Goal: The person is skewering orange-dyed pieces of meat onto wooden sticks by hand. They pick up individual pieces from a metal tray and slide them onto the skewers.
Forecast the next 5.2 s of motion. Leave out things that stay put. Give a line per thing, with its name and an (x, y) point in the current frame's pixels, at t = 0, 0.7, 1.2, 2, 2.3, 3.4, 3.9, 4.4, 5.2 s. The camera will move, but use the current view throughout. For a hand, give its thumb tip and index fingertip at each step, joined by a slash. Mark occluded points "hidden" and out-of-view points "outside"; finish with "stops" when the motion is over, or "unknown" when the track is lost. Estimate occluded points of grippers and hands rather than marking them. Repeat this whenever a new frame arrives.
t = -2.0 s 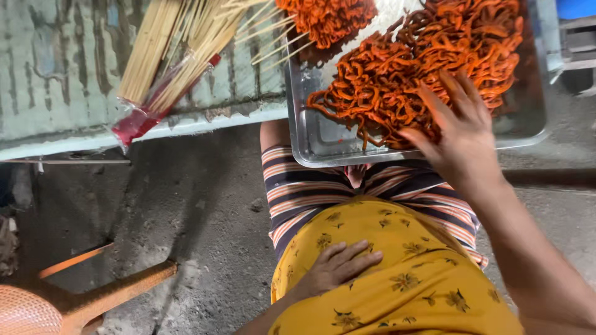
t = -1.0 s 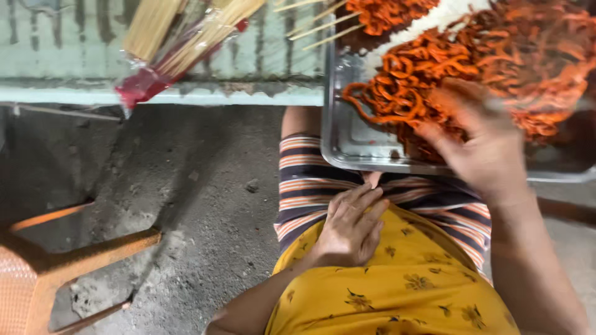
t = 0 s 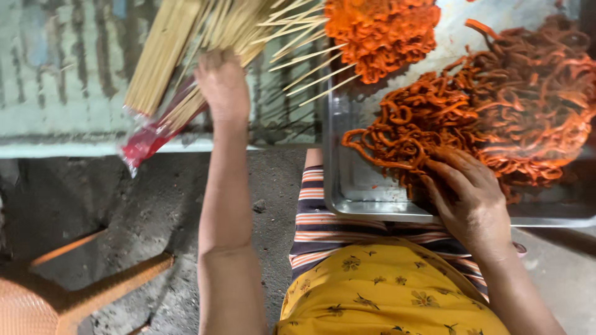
wooden skewer: hidden hidden hidden hidden (349, 212) (328, 212) (329, 214) (332, 216) (388, 173)
orange-dyed meat strand: hidden hidden hidden hidden hidden (533, 133) (515, 126) (463, 166) (456, 161)
left hand: (231, 54)/(230, 52) (224, 0)/outside unknown
right hand: (427, 177)/(433, 160) (422, 169)/(431, 153) (426, 162)/(431, 145) (402, 163)/(416, 152) (419, 162)/(439, 155) (562, 105)/(557, 106) (505, 140)/(508, 137) (453, 174)/(460, 169) (470, 161)/(472, 146)

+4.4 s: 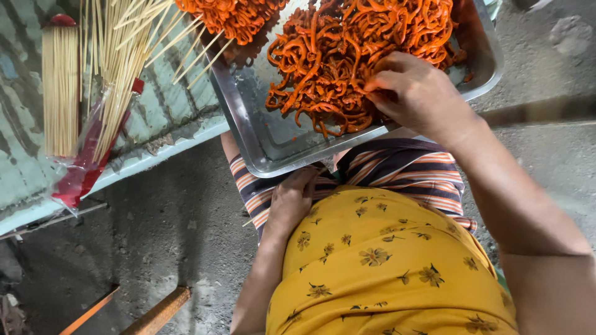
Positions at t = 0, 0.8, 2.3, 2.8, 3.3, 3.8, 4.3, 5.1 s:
wooden skewer: (291, 192) (290, 129) (276, 142) (277, 144) (276, 138) (274, 145) (277, 149) (270, 149)
orange-dyed meat strand: (374, 86) (339, 85) (339, 92) (337, 94) (328, 90) (335, 86) (331, 89) (324, 92)
left hand: (314, 178)/(315, 169) (297, 126)/(293, 112) (294, 127)/(291, 117) (297, 127)/(293, 118) (290, 125)/(286, 115) (288, 131)/(282, 123) (296, 132)/(289, 125) (289, 131)/(284, 122)
right hand: (369, 98)/(372, 90) (350, 78)/(344, 62) (345, 82)/(339, 70) (343, 88)/(340, 76) (335, 111)/(334, 88) (355, 82)/(354, 68) (347, 84)/(343, 73) (344, 82)/(332, 72)

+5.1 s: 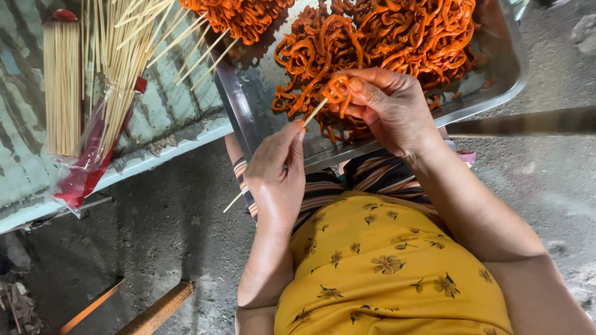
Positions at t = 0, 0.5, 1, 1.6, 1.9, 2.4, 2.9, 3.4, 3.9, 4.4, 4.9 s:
wooden skewer: (282, 149) (282, 153) (284, 154) (277, 142) (278, 138) (281, 150) (277, 154) (279, 154) (281, 155) (280, 151) (296, 144)
orange-dyed meat strand: (339, 93) (340, 95) (335, 99) (320, 94) (323, 90) (334, 93) (338, 99) (336, 92) (338, 95) (338, 100) (347, 95)
left hand: (302, 131)/(298, 122) (303, 133)/(297, 125) (307, 135)/(300, 126) (288, 131)/(282, 122) (289, 132)/(284, 125) (300, 134)/(293, 126) (299, 138)/(295, 129) (299, 134)/(293, 126) (305, 137)/(297, 127) stops
right hand: (360, 83)/(348, 72) (358, 84)/(350, 76) (352, 92)/(347, 81) (339, 114)/(342, 92) (371, 96)/(380, 80) (362, 84)/(359, 72) (359, 90)/(356, 75) (355, 86)/(346, 61) (362, 84)/(357, 71) (357, 95)/(354, 79) (361, 83)/(355, 75)

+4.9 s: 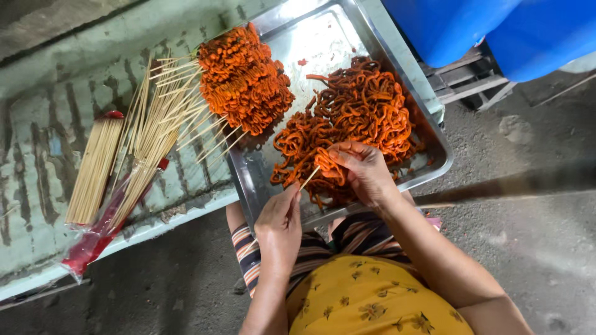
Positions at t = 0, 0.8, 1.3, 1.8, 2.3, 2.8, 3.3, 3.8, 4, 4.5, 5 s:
wooden skewer: (291, 200) (292, 206) (287, 194) (283, 195) (281, 200) (278, 204) (277, 205) (275, 206) (272, 210) (274, 216) (276, 218)
orange-dyed meat strand: (329, 164) (323, 167) (317, 160) (317, 155) (320, 154) (318, 160) (320, 157) (321, 161) (318, 163) (319, 166) (312, 172)
left hand: (296, 194)/(293, 185) (296, 201)/(295, 191) (285, 198)/(284, 190) (285, 195)/(281, 187) (289, 196)/(284, 186) (285, 196)/(281, 186) (284, 200)/(282, 187) (285, 201)/(284, 189) (283, 200)/(282, 188) (286, 206)/(285, 194) (288, 206)/(287, 194)
right hand: (338, 155)/(334, 149) (328, 163)/(324, 157) (343, 175)/(345, 164) (345, 144)/(345, 134) (338, 143)/(331, 140) (335, 149)/(331, 141) (338, 142)/(329, 140) (336, 148)/(331, 143) (335, 156)/(332, 146) (327, 161)/(320, 148) (322, 170)/(312, 161)

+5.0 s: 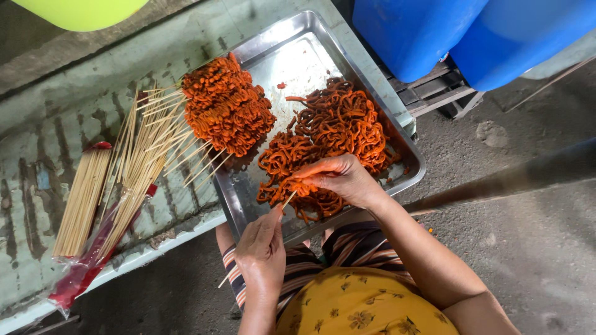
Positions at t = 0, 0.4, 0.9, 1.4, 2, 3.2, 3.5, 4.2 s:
wooden skewer: (265, 230) (266, 224) (248, 214) (260, 211) (273, 211) (263, 221) stops
orange-dyed meat strand: (300, 184) (295, 185) (277, 176) (283, 178) (303, 175) (302, 177) (304, 179) (304, 182)
left hand: (277, 218)/(276, 206) (274, 215)/(272, 203) (253, 209)/(248, 201) (267, 207)/(263, 199) (279, 208)/(275, 198) (272, 213)/(268, 203) (273, 215)/(273, 204) (274, 218)/(275, 206)
right hand: (309, 182)/(299, 174) (306, 190)/(295, 154) (315, 181)/(315, 172) (304, 189)/(296, 164) (328, 157)/(328, 150) (323, 160)/(313, 154) (323, 159)/(315, 156) (318, 171)/(313, 163)

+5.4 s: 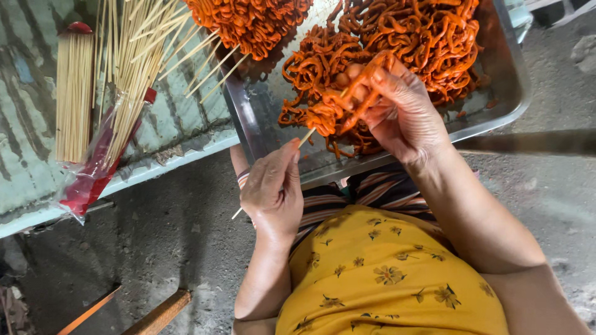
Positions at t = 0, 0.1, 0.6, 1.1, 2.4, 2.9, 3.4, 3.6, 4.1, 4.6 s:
wooden skewer: (292, 152) (292, 154) (290, 159) (284, 166) (288, 159) (287, 161) (288, 163) (293, 158) (300, 157) (300, 156)
right hand: (376, 74)/(373, 68) (371, 80)/(367, 69) (369, 88)/(364, 73) (365, 95)/(358, 77) (373, 94)/(370, 77) (371, 95)/(369, 76) (363, 99)/(362, 84) (361, 113)/(355, 76) (348, 110)/(349, 74) (371, 76)/(363, 73)

